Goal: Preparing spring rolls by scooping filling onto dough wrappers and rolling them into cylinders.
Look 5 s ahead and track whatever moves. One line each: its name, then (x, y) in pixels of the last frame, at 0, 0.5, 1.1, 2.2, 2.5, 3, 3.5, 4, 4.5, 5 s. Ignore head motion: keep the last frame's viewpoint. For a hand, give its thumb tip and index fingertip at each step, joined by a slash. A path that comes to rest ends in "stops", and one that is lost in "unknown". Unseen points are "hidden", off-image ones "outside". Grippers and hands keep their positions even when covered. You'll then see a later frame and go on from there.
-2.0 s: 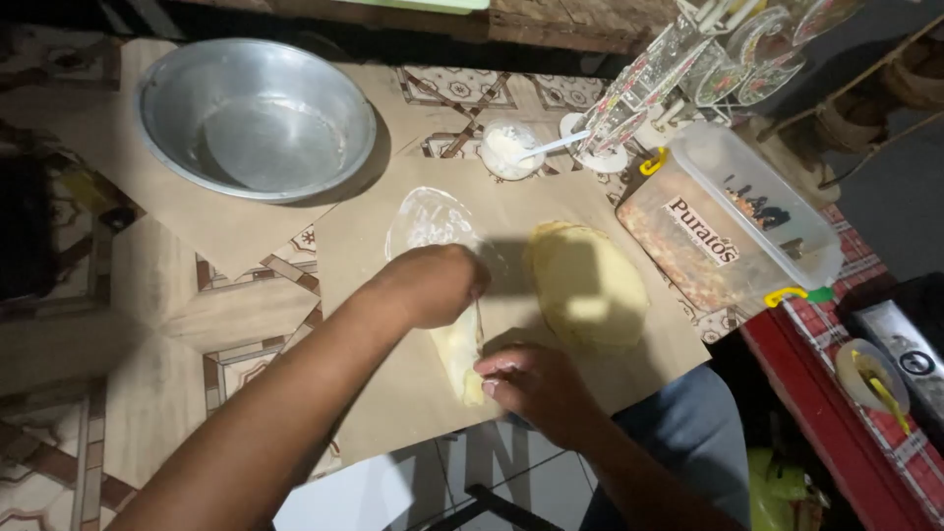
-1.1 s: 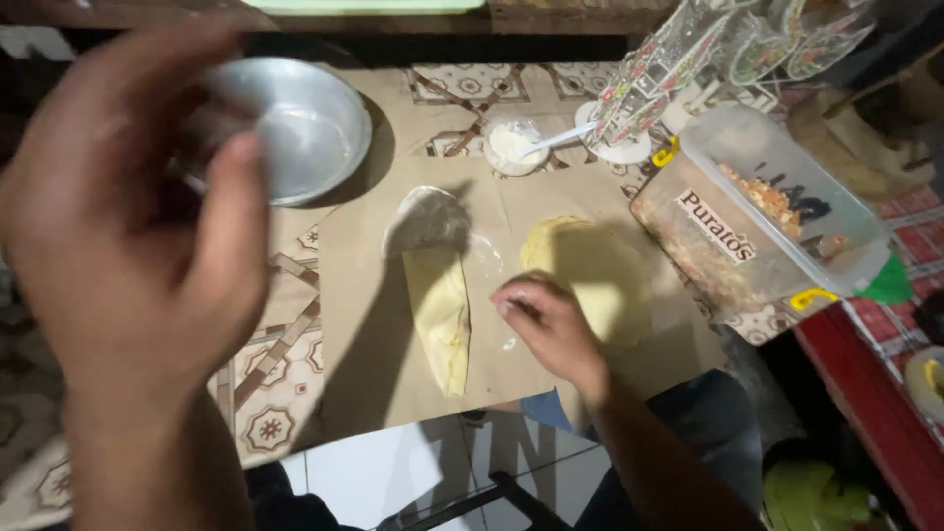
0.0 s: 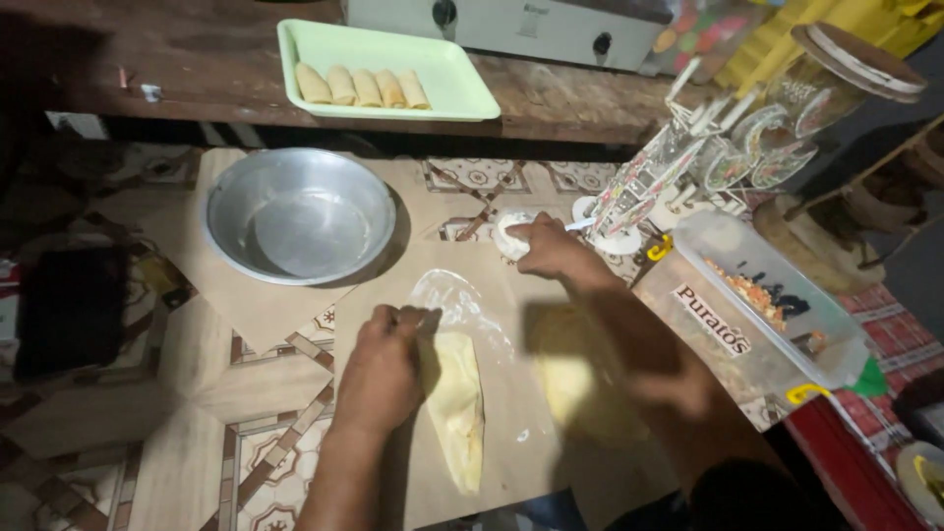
folded, filled spring roll wrapper: (454, 406) (454, 406) (454, 406) (454, 406) (464, 398) (466, 393) (460, 379) (464, 376) (463, 395) (465, 397)
left hand: (416, 350)/(426, 321) (383, 341)/(390, 292) (374, 346)/(375, 291) (427, 363)/(418, 358) (439, 439)/(463, 427) (467, 461)/(463, 461) (449, 381)/(439, 382) (458, 394)/(458, 376) (462, 427)/(470, 392) (460, 430)/(458, 406)
right hand: (524, 268)/(508, 238) (526, 293)/(509, 261) (541, 336)/(468, 308) (480, 317)/(422, 320) (490, 352)/(506, 365) (503, 472)/(497, 477) (483, 387)/(484, 382) (477, 428)/(475, 398) stops

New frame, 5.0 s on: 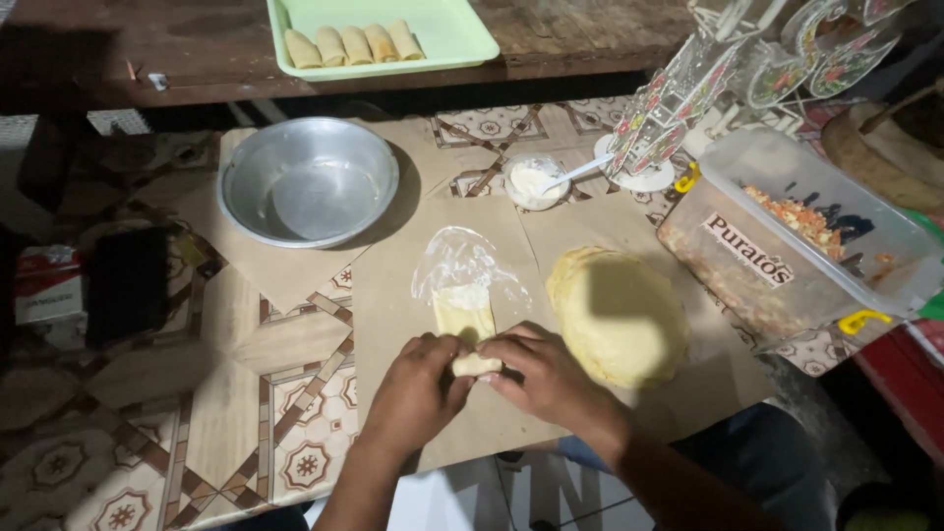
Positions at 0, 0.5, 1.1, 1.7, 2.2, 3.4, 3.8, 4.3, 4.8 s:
folded, filled spring roll wrapper: (470, 347) (468, 331) (465, 328) (463, 319) (463, 321) (461, 290) (460, 290) (444, 260) (419, 253)
left hand: (467, 378)/(463, 356) (464, 362)/(466, 336) (466, 374)/(465, 344) (477, 340)/(464, 326) (464, 344)/(458, 305) (406, 282)/(390, 249) (410, 294)/(396, 262) (456, 300)/(364, 225) (475, 287)/(383, 219)
right hand: (488, 376)/(479, 348) (485, 362)/(479, 334) (478, 363)/(466, 347) (479, 336)/(468, 327) (471, 327)/(462, 318) (468, 290)/(456, 279) (465, 307)/(452, 284) (440, 249)/(432, 237) (418, 240)/(398, 227)

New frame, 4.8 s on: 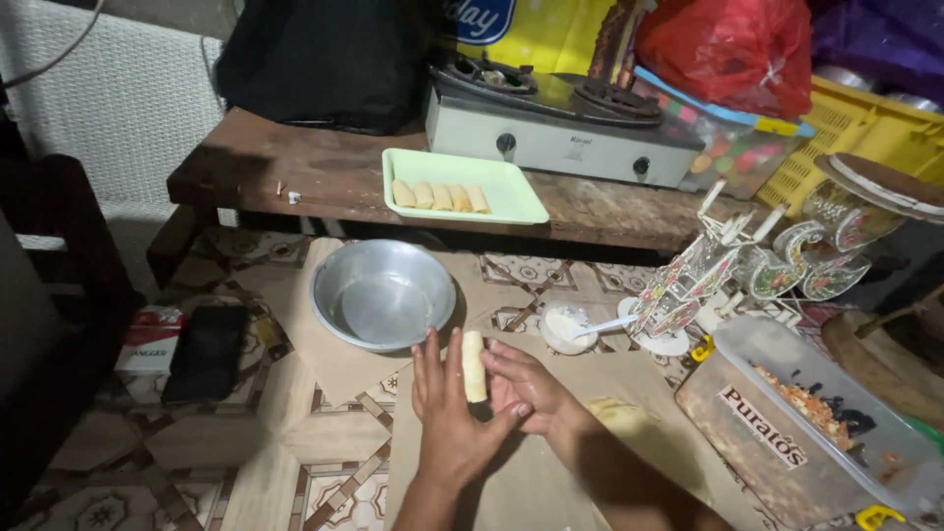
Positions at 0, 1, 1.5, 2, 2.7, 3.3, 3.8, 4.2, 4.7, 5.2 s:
folded, filled spring roll wrapper: (474, 366) (487, 357) (484, 358) (482, 362) (502, 196) (497, 206) stops
round pale yellow wrapper: (634, 442) (634, 442) (634, 442) (634, 442) (634, 442) (634, 442) (634, 442) (635, 486) (621, 490) (619, 483)
left hand: (524, 404)/(456, 331) (508, 395)/(459, 344) (506, 393)/(466, 338) (497, 388)/(454, 338) (499, 391)/(463, 352) (491, 394)/(459, 348) (611, 423)/(611, 401) (664, 429)/(655, 423) (656, 435)/(655, 432) (639, 419)/(639, 416)
right hand: (479, 354)/(460, 340) (486, 353)/(478, 345) (483, 356)/(472, 336) (486, 362)/(473, 337) (495, 193)/(507, 186) (541, 180)/(536, 176) (711, 447)/(700, 415) (669, 444)/(659, 431) (667, 436)/(659, 429) (674, 440)/(667, 432)

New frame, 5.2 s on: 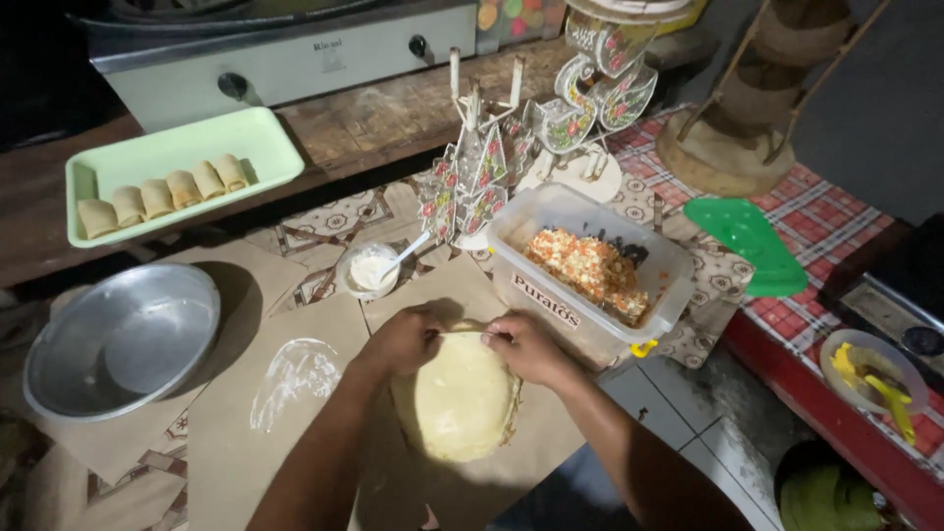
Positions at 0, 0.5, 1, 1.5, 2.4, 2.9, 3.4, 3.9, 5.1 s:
round pale yellow wrapper: (459, 392) (457, 393) (392, 444) (304, 462) (307, 469) stops
metal spoon: hidden hidden hidden hidden hidden hidden (562, 233) (543, 196) hidden
metal spoon: hidden hidden hidden hidden hidden (646, 277) (621, 300) hidden (560, 249)
left hand: (441, 339)/(446, 333) (424, 361)/(430, 364) (343, 397)/(355, 396) outside (513, 346)/(518, 314) (593, 282)/(603, 278) (568, 235)/(576, 232) (533, 207)/(546, 193) (475, 168)/(476, 146)
right hand: (485, 339)/(482, 333) (492, 348)/(486, 351) (417, 360)/(414, 362) (377, 488)/(366, 480) (611, 331)/(605, 287) (643, 278)/(643, 268) (638, 298)/(642, 304) (564, 236)/(569, 246) (575, 247)/(565, 243)

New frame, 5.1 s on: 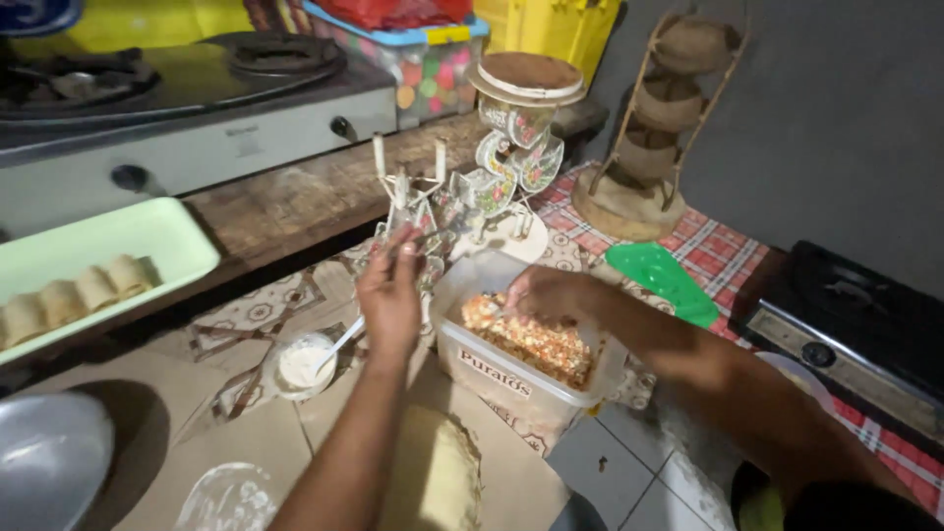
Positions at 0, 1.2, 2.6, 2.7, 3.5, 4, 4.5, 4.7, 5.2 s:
metal spoon: (501, 313) outside (556, 286) (578, 265) (550, 304) (535, 325) (440, 391) outside outside
scoop of orange and white filling: (479, 310) outside outside stops
left hand: (410, 247)/(408, 226) outside outside outside outside outside outside outside outside
right hand: (516, 310)/(506, 306) outside (567, 297)/(558, 285) (597, 277)/(591, 276) (491, 329)/(493, 335) (519, 328)/(507, 327) (461, 396)/(447, 394) outside outside

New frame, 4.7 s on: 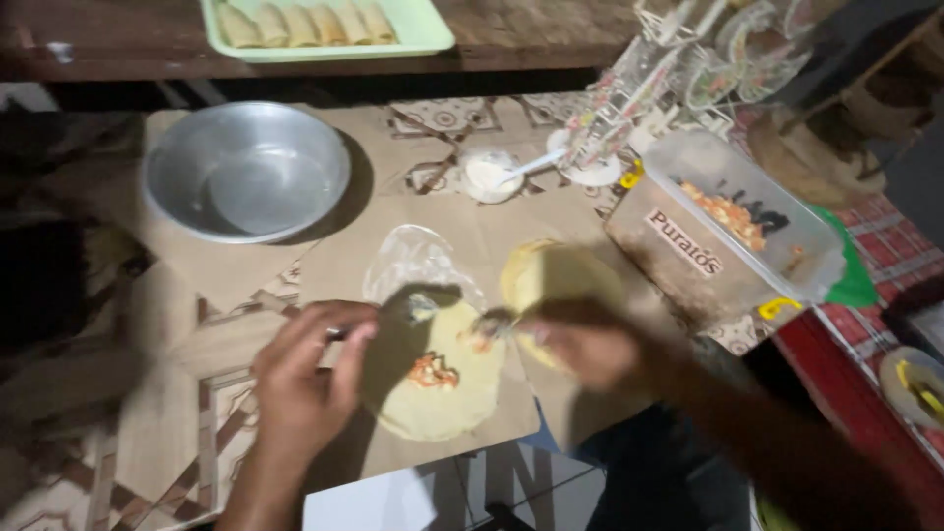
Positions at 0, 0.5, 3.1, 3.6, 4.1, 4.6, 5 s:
round pale yellow wrapper: (431, 367) (431, 367) (431, 367) (431, 367) (431, 367) (425, 365) (407, 365)
metal spoon: (386, 317) (445, 363) hidden hidden hidden hidden hidden
metal spoon: (497, 327) (483, 353) hidden (799, 243) stops
left hand: (366, 326)/(374, 320) (429, 377)/(455, 359) (816, 272)/(820, 257) (506, 314)/(524, 325) (497, 335)/(503, 339) (505, 314)/(518, 328) (463, 315)/(475, 324)
right hand: (521, 333)/(487, 330) (508, 355)/(479, 350) unknown

